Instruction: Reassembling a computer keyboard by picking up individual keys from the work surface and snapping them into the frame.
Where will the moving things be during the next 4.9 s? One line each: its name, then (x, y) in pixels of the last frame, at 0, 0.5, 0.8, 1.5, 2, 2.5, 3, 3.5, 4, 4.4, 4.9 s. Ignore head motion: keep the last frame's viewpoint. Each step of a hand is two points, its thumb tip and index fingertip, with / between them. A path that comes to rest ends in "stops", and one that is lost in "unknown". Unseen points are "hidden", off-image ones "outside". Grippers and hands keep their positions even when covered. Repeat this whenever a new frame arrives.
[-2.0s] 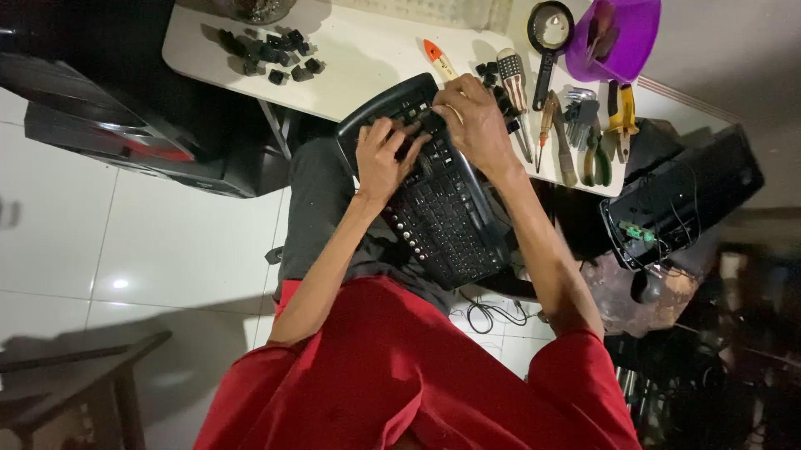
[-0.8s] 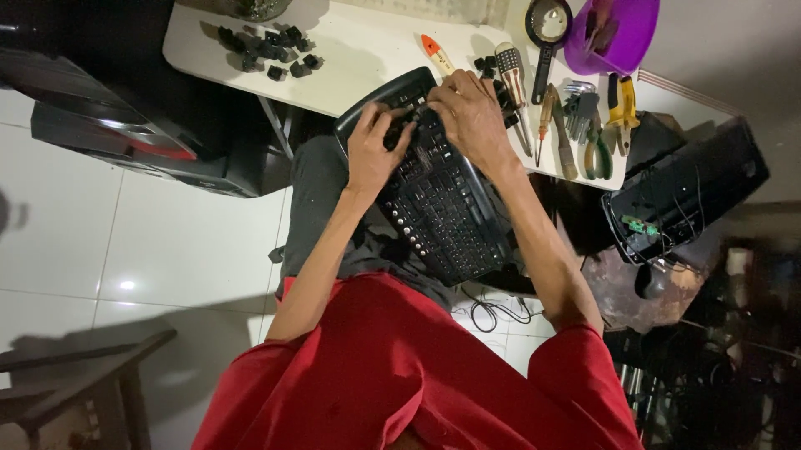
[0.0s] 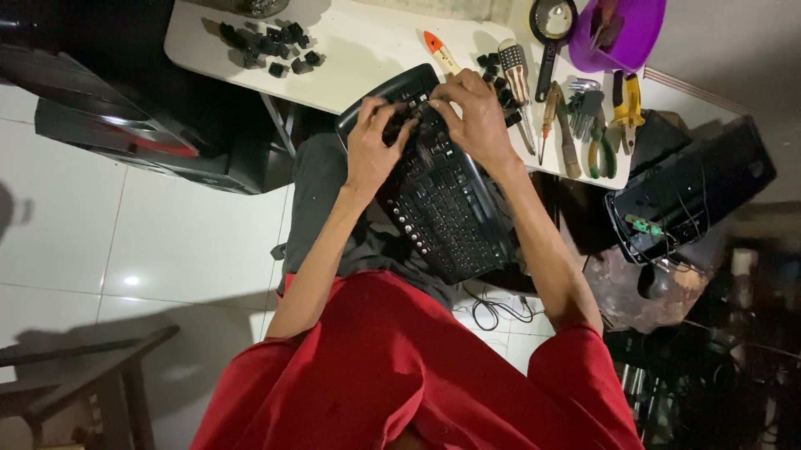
black computer keyboard: (429, 174) (431, 175) (430, 174) (428, 174) (427, 173) (429, 171) (436, 171) (445, 171) (438, 172) (411, 219) (419, 220)
thin metal pry tool: (424, 101) (424, 102) (422, 108) hidden hidden hidden hidden hidden (439, 117) (427, 143) (431, 170)
left hand: (411, 120)/(401, 110) (411, 118)/(402, 113) (413, 118)/(404, 107) (409, 117)/(409, 104) (415, 115)/(420, 110) (420, 96)/(407, 112) (421, 98)/(415, 103) (423, 97)/(419, 99) (331, 173)/(335, 169) (349, 207)/(345, 191) (341, 181)/(355, 177)
right hand: (432, 99)/(435, 97) (432, 101)/(434, 97) (432, 106)/(433, 105) (431, 121)/(430, 130) (433, 121)/(430, 129) (441, 133)/(439, 140) (435, 124)/(435, 132) (433, 120)/(434, 127) (444, 122)/(442, 124) (427, 146)/(430, 145) (437, 180)/(438, 175)

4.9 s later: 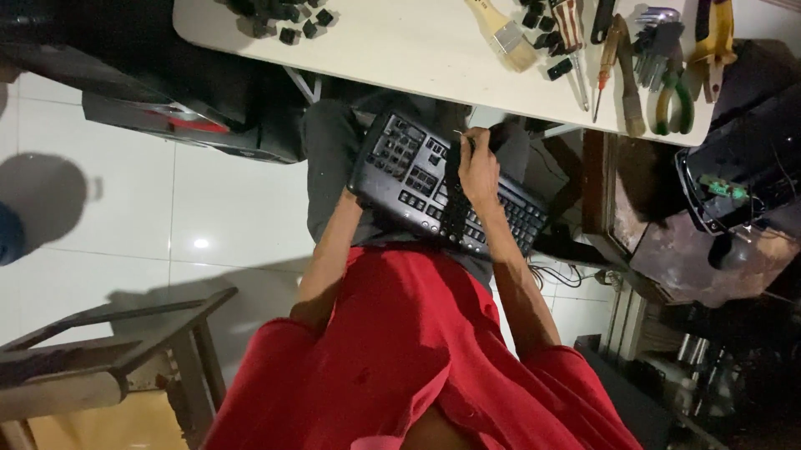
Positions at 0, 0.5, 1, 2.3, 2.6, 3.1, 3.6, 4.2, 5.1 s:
black computer keyboard: (447, 188) (455, 184) (457, 122) (456, 119) (456, 119) (457, 120) (450, 125) (457, 153) (457, 173)
thin metal pry tool: (459, 132) hidden hidden (487, 59) (492, 68) (506, 79) (475, 107) (509, 144) hidden
left hand: (365, 148)/(381, 142) (400, 140)/(389, 145) (450, 11)/outside (461, 27)/(452, 32) (468, 25)/(470, 14) (351, 141)/(357, 141) (408, 155)/(404, 144) (402, 152)/(408, 139) (405, 161)/(409, 135)
right hand: (467, 143)/(468, 137) (490, 152)/(505, 134) (522, 103)/(525, 107) (494, 66)/(494, 62) (502, 75)/(500, 71) (521, 84)/(516, 84) (481, 117)/(484, 112) (512, 157)/(513, 155) (507, 156)/(516, 143)

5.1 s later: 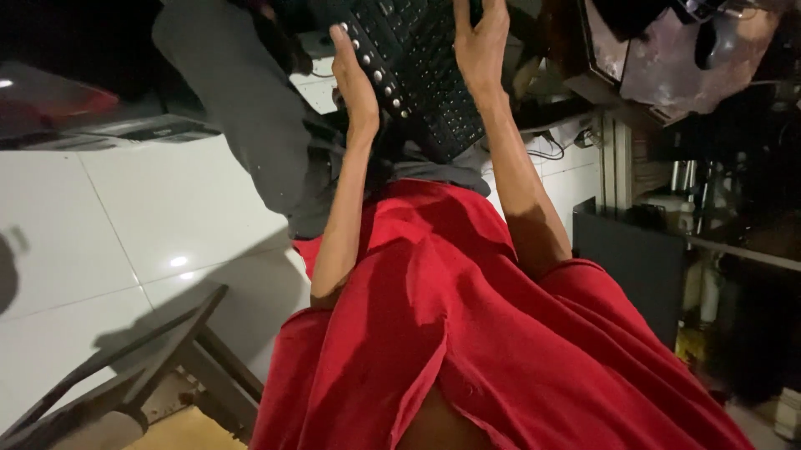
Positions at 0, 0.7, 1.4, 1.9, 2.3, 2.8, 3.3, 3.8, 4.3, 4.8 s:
black computer keyboard: (407, 44) (413, 59) outside outside outside outside outside outside outside outside
left hand: (341, 51)/(333, 24) (330, 42)/(322, 12) (328, 22)/(296, 30) outside outside outside outside outside outside outside
right hand: outside (475, 2)/outside outside outside outside outside outside outside outside outside

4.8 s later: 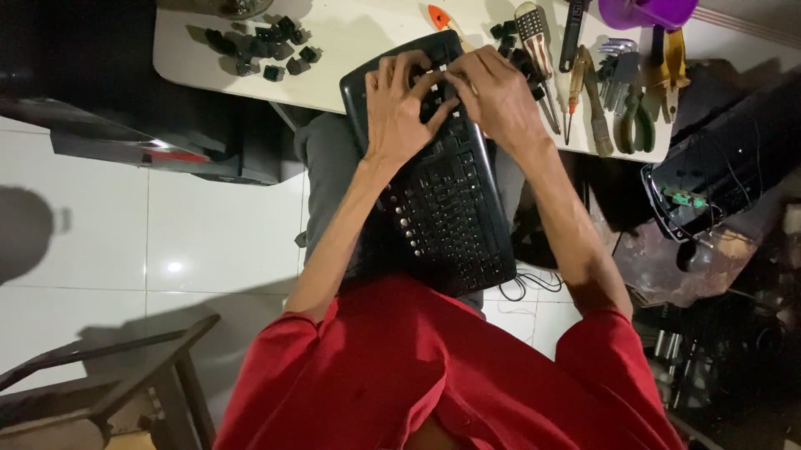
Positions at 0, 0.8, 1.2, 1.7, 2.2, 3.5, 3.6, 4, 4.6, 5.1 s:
thin metal pry tool: (446, 71) (472, 76) (464, 50) (494, 78) (490, 94) (485, 86) (485, 81) (478, 81) (470, 79) (479, 84)
left hand: (457, 94)/(443, 72) (440, 95)/(431, 73) (442, 72)/(428, 19) (447, 96)/(453, 29) (447, 96)/(457, 24) (437, 92)/(444, 27) (438, 93)/(450, 32) (438, 96)/(454, 56) (435, 94)/(441, 77) (434, 93)/(447, 49)
right hand: (448, 74)/(454, 74) (459, 79)/(462, 78) (455, 67)/(464, 66) (486, 84)/(481, 79) (479, 103)/(474, 110) (473, 94)/(473, 84) (472, 83)/(471, 81) (458, 83)/(461, 81) (455, 94)/(462, 93) (464, 99)/(468, 105)

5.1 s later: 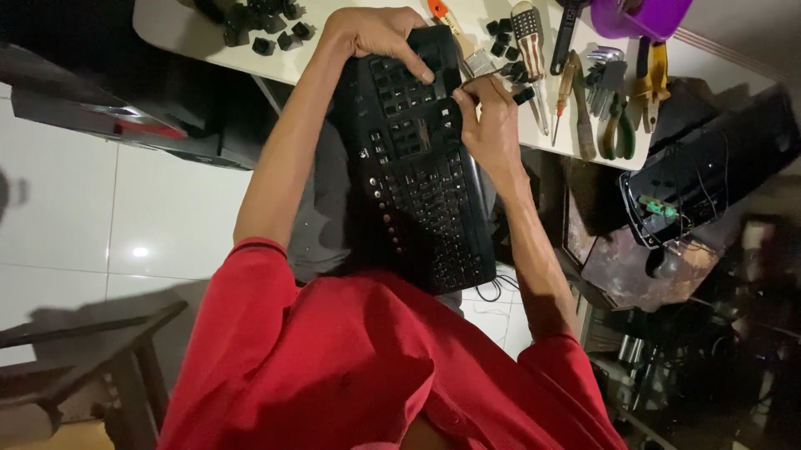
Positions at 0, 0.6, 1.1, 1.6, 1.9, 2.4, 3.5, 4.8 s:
thin metal pry tool: (477, 79) (460, 53) (460, 73) (461, 67) (461, 69) (462, 72) (464, 82) (481, 118)
left hand: (431, 84)/(446, 42) (436, 84)/(436, 73) (434, 84)/(442, 70) (433, 85)/(440, 65) (434, 85)/(434, 69) (431, 84)/(444, 62) (439, 82)/(442, 67) (412, 74)/(411, 10)
right hand: (461, 93)/(464, 99) (450, 69)/(456, 75) (456, 85)/(456, 83) (458, 93)/(461, 85) (452, 86)/(456, 74) (456, 97)/(459, 92) (453, 97)/(455, 104) (461, 127)/(458, 118)

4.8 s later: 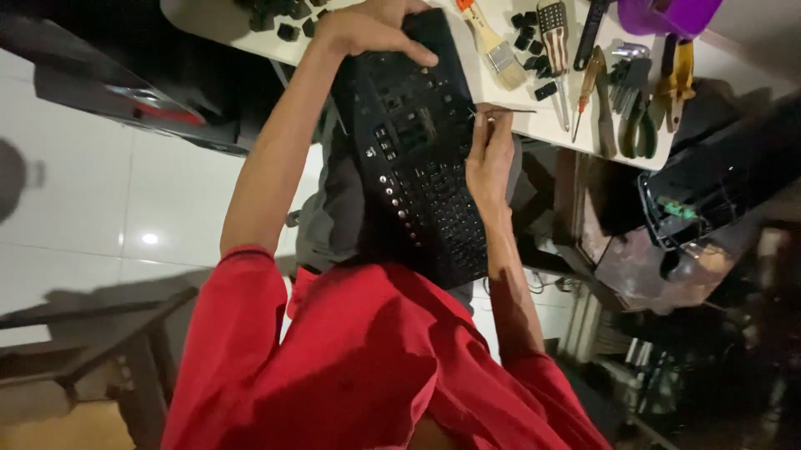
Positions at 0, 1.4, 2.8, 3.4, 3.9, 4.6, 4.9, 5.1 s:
black computer keyboard: (419, 148) (429, 168) (451, 188) (450, 182) stops
thin metal pry tool: (503, 110) (436, 108) (450, 111) (448, 110) (454, 109) (459, 112) (455, 114) (450, 113)
left hand: (434, 64)/outside (425, 87)/(413, 28) (431, 84)/(422, 34) (426, 84)/(414, 33) (425, 85)/(413, 33) (424, 85)/(413, 31) (425, 84)/(412, 33) (430, 83)/(424, 41)
right hand: (482, 119)/(480, 109) (441, 112)/(441, 106) (443, 116)/(447, 116) (447, 110)/(450, 108) stops

